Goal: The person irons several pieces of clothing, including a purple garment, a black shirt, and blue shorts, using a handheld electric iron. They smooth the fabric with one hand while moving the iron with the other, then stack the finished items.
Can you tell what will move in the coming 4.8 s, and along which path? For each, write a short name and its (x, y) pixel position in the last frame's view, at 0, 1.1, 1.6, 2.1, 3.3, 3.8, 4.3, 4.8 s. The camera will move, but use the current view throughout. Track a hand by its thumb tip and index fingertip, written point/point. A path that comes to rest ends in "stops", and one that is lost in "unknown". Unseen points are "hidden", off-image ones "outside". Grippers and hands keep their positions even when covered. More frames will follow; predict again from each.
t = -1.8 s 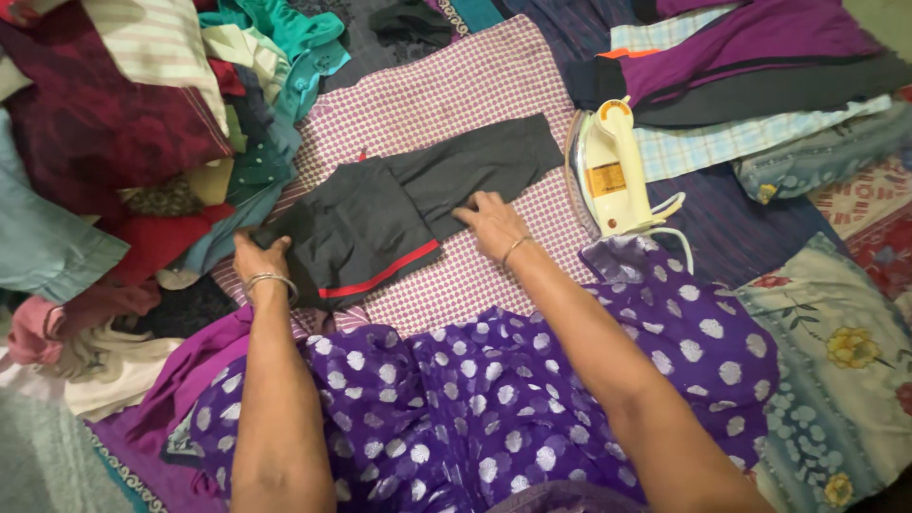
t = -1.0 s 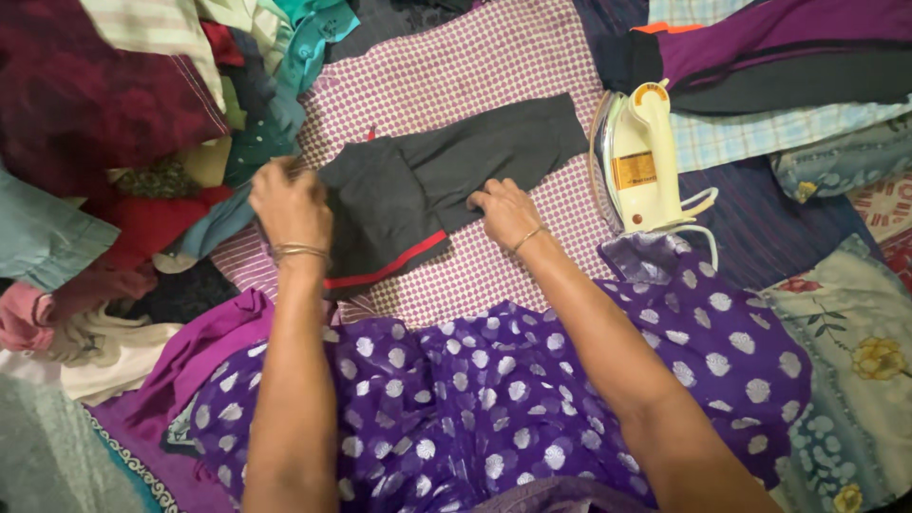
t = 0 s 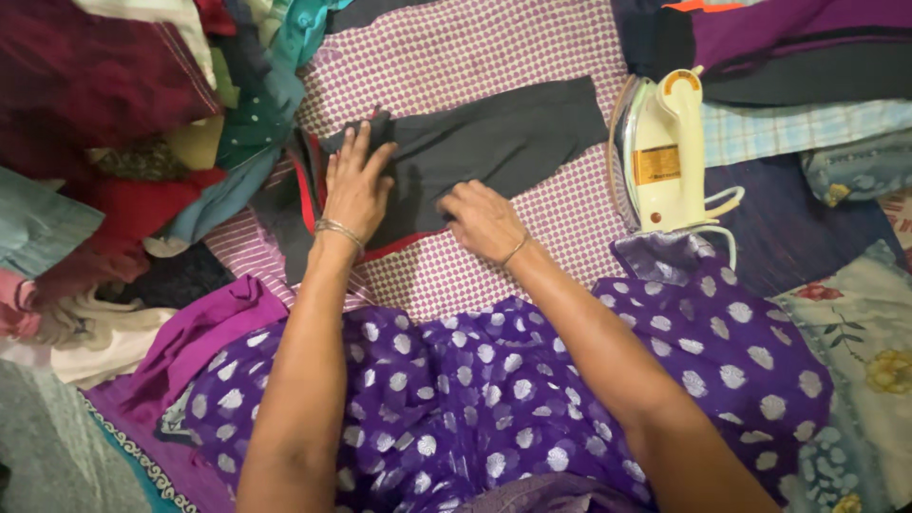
cream electric iron: (663, 154) (663, 154) (663, 154) (663, 154) (663, 154) (663, 154) (660, 142) (616, 135)
left hand: (383, 182)/(383, 143) (376, 186)/(387, 149) (380, 189)/(386, 147) (417, 177)/(407, 130) (443, 231)/(416, 127) (445, 230)/(416, 127) (446, 226)/(412, 127) (434, 182)/(403, 125)
right hand: (456, 224)/(447, 212) (431, 244)/(433, 240) (439, 252)/(442, 250) (512, 195)/(509, 177) (519, 157)/(521, 146) (541, 159)/(555, 137) (666, 116)/(698, 119) (625, 116)/(630, 111)

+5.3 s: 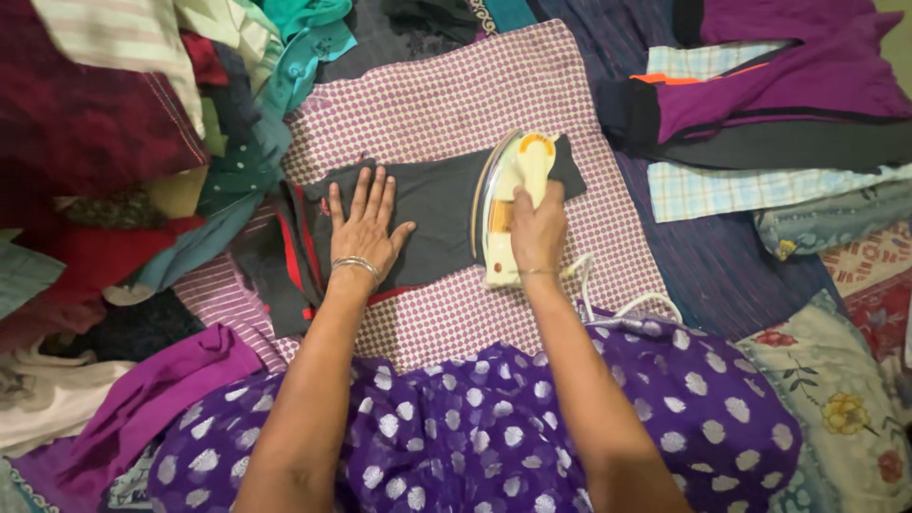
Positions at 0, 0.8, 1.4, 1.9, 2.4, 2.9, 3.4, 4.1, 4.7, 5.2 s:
cream electric iron: (513, 209) (513, 246) (540, 157) (545, 204) (477, 228) (463, 186) (488, 250) (476, 252) stops
purple pants with black cuffs: (802, 71) (802, 71) (802, 71) (802, 71) (802, 71) (802, 71) (802, 71) (845, 42) (853, 29) (794, 61)
left hand: (412, 223)/(388, 176) (405, 222)/(379, 177) (408, 221)/(384, 175) (412, 221)/(383, 171) (408, 215)/(383, 162) (400, 204)/(383, 159) (401, 209)/(394, 163) (394, 202)/(391, 161) (396, 202)/(393, 161) (389, 207)/(386, 164)
right hand: (519, 188)/(532, 186) (516, 219)/(534, 213) (546, 124)/(572, 122) (550, 176)/(571, 169) (478, 208)/(497, 196) (459, 159)/(486, 145) (483, 232)/(504, 225) (629, 104)/(664, 89) (633, 82)/(648, 71) (485, 181)/(514, 187)

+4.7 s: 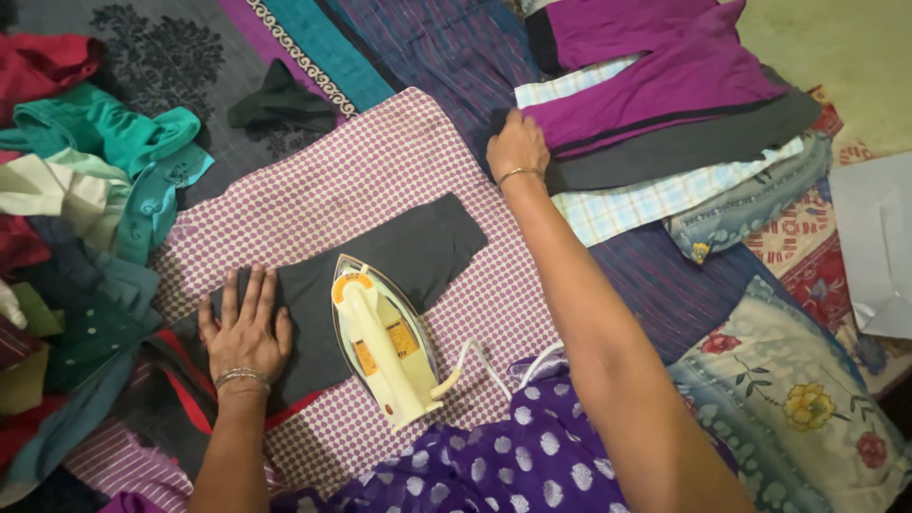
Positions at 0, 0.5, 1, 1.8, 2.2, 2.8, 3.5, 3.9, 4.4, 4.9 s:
cream electric iron: (383, 341) (383, 341) (374, 333) (321, 270) (377, 356) (324, 284) (400, 331) (334, 296) (344, 305) (390, 356)
dark gray pants with red trim: (315, 319) (315, 319) (315, 319) (315, 319) (315, 319) (315, 319) (315, 319) (315, 319) (286, 328) (279, 344)
purple pants with black cuffs: (663, 71) (636, 80) stops
left hand: (283, 311)/(269, 270) (277, 318)/(262, 276) (270, 316)/(251, 274) (271, 316)/(251, 273) (264, 320)/(249, 277) (257, 321)/(261, 277) (252, 359)/(228, 312) (45, 469)/(44, 460) (156, 438)/(140, 433) (214, 465)/(198, 435)
right hand: (501, 132)/(512, 119) (357, 283)/(396, 275) (354, 337)/(371, 342) (288, 265)/(323, 247) (347, 365)/(375, 344) (293, 280)/(327, 259) (373, 339)/(400, 328) (305, 303)/(337, 288) (310, 305)/(342, 288) (369, 371)/(395, 354)

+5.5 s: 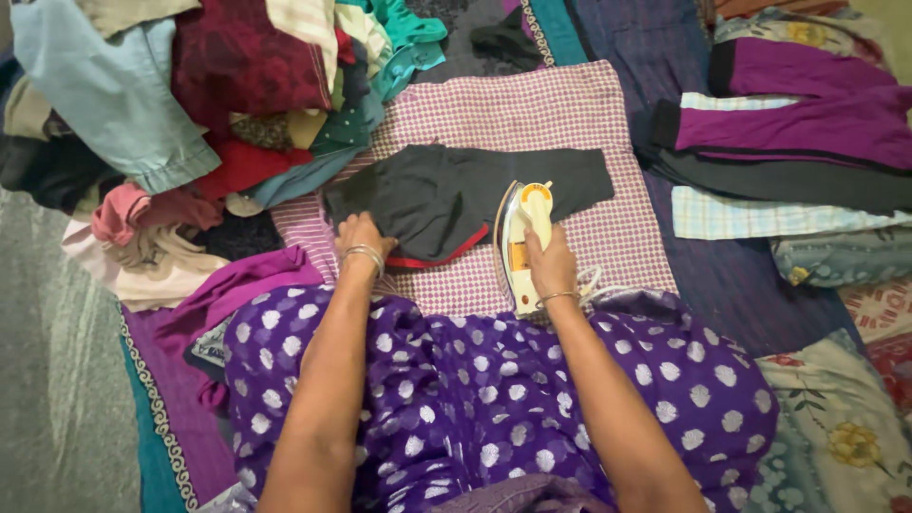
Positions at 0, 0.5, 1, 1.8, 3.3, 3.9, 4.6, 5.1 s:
cream electric iron: (529, 249) (564, 242) (727, 243) (700, 249) (682, 239) (534, 211) (538, 183) (541, 205)
dark gray pants with red trim: (462, 201) (463, 203) (501, 199) (507, 200) (491, 203) (482, 204) stops
left hand: (395, 242)/(370, 221) (393, 244)/(374, 214) (497, 186)/(465, 154) (541, 219)/(540, 205) (505, 217)/(494, 176) (468, 192)/(460, 155) (471, 192)/(446, 152) (474, 193)/(455, 154)
right hand: (527, 230)/(544, 236) (577, 221)/(576, 227) (747, 226)/(740, 230) (715, 229)/(706, 236) (685, 228)/(686, 227) (536, 206)/(540, 207) (541, 161)/(550, 168) (543, 191)/(556, 195)

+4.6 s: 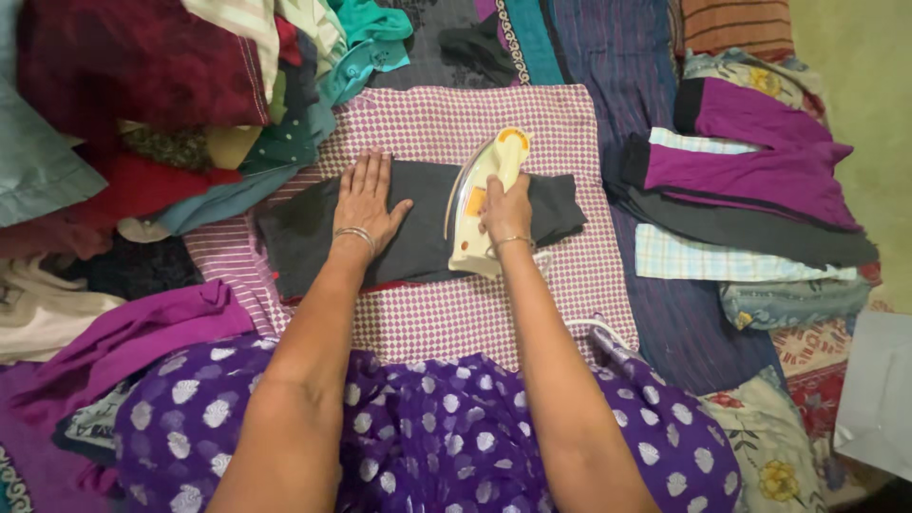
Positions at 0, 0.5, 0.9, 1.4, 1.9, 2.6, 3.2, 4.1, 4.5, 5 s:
cream electric iron: (486, 201) (488, 228) (494, 188) (498, 246) (498, 246) (498, 246) (499, 243) (552, 174) (541, 233) (431, 236)
left hand: (410, 201)/(383, 152) (413, 203)/(394, 155) (414, 202)/(400, 157) (414, 202)/(401, 159) (414, 201)/(404, 159) (412, 202)/(404, 160) (413, 200)/(403, 158) (413, 201)/(404, 159) (400, 200)/(391, 158) (375, 180)/(396, 163)
right hand: (491, 177)/(501, 184) (491, 213)/(505, 217) (500, 163)/(522, 164) (567, 205)/(568, 219) (568, 219)/(578, 220) (582, 210)/(603, 207) (498, 229)/(510, 229) (561, 151)/(590, 144) (545, 216)/(563, 207) (429, 223)/(450, 214)

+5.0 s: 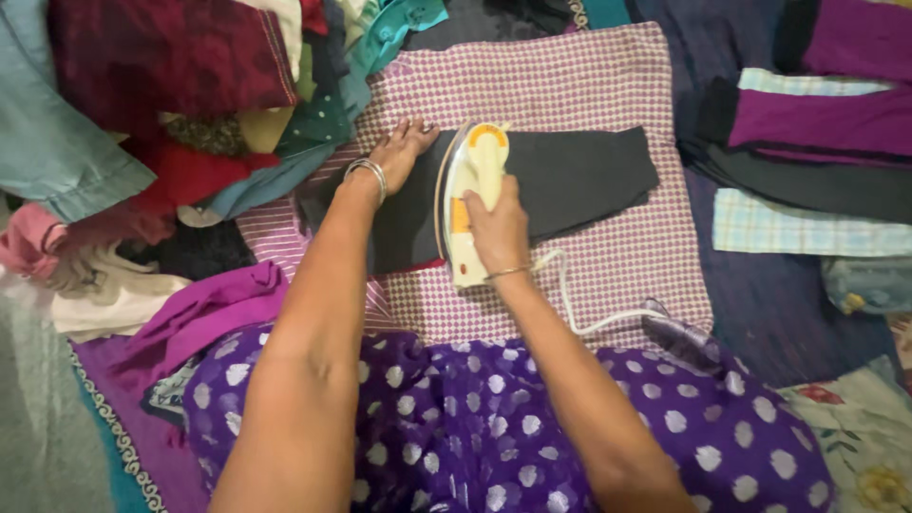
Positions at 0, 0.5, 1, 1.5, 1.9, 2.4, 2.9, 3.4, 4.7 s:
cream electric iron: (473, 205) (467, 185) (495, 255) (427, 221) (423, 231) (481, 248) (474, 187) (557, 205) (616, 170)
left hand: (412, 147)/(433, 127) (410, 155)/(428, 129) (426, 151)/(436, 125) (440, 127)/(440, 139) (429, 119)/(432, 135) (424, 120)/(435, 129) (437, 160)/(434, 124) stops
right hand: (470, 191)/(493, 181) (461, 168)/(492, 147) (487, 244)/(503, 229) (407, 233)/(419, 211) (404, 231)/(419, 207) (475, 231)/(493, 230) (470, 166)/(498, 160) (556, 181)/(575, 188) (637, 127)/(650, 137)

